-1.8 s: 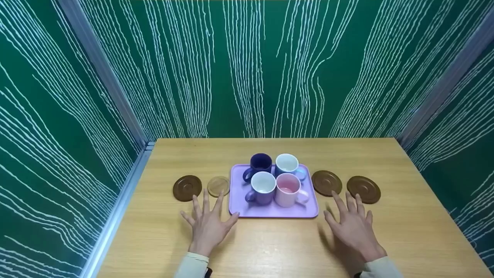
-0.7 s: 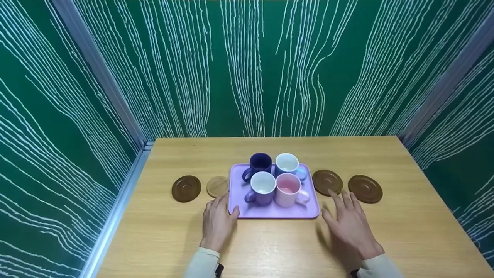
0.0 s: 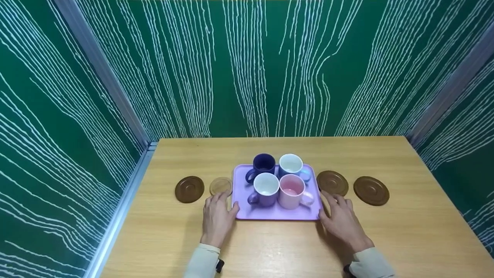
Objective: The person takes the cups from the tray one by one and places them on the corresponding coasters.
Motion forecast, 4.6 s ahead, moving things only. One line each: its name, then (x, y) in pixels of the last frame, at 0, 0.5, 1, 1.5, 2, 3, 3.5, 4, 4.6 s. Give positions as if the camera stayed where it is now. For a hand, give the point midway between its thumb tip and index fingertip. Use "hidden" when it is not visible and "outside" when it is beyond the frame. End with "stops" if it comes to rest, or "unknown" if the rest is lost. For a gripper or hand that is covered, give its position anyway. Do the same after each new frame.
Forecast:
small light wooden coaster: (221, 187) (221, 187) (221, 186) (221, 186) (221, 187) (220, 180) (220, 174) (219, 170) (220, 165)
left hand: (243, 195) (240, 189) (238, 184) (240, 182) (239, 185) (237, 180) (236, 174) (236, 170) (236, 165)

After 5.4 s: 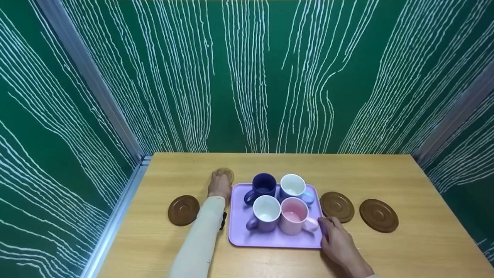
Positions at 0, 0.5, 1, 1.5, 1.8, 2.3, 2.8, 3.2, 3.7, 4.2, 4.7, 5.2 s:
small light wooden coaster: (223, 177) (231, 174) (245, 171) stops
left hand: (240, 179) (246, 177) (257, 174) (261, 171) (261, 171) (257, 166) (241, 161) (227, 163) (213, 172) (205, 183) (217, 203) (236, 210)

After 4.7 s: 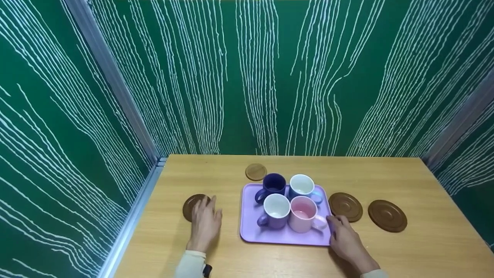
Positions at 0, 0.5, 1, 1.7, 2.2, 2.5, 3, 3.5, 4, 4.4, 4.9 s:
left hand: (229, 201) (247, 208) (255, 212) stops
right hand: (341, 222) (340, 223) (340, 222) (340, 223) (340, 221) (353, 210) (352, 205) (348, 203) stops

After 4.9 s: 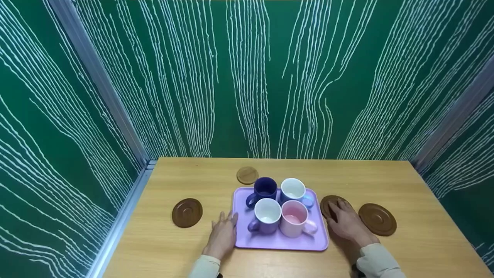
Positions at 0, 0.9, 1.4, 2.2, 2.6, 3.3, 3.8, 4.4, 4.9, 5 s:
dark brown round coaster: (336, 209) (336, 199) (337, 192) (331, 184) (325, 181) (312, 176) (306, 175) (301, 175) stops
right hand: (338, 208) (339, 197) (340, 190) (334, 183) (327, 179) (313, 176) (311, 176) (308, 176) (308, 175) (311, 172)

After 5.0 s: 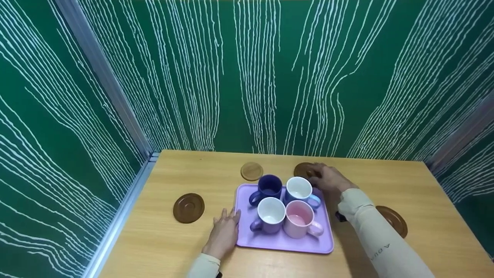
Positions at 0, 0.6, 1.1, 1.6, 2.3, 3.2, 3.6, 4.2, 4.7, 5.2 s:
left hand: (250, 215) (250, 216) (250, 215) (250, 217) (250, 216) (250, 217) (250, 216) (250, 216) (249, 216) (236, 207)
right hand: (319, 171) (340, 172) (363, 182) (392, 201) (390, 219) (339, 221) (336, 222) stops

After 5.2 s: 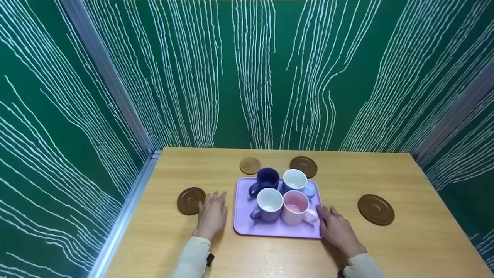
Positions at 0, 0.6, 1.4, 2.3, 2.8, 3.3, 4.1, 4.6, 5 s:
dark brown round coaster: (192, 201) (193, 200) (194, 196) (205, 182) (210, 173) (212, 168) (215, 164) stops
left hand: (236, 198) (214, 191) (216, 188) (224, 176) (230, 169) (232, 164) (234, 160) (233, 161) (235, 168)

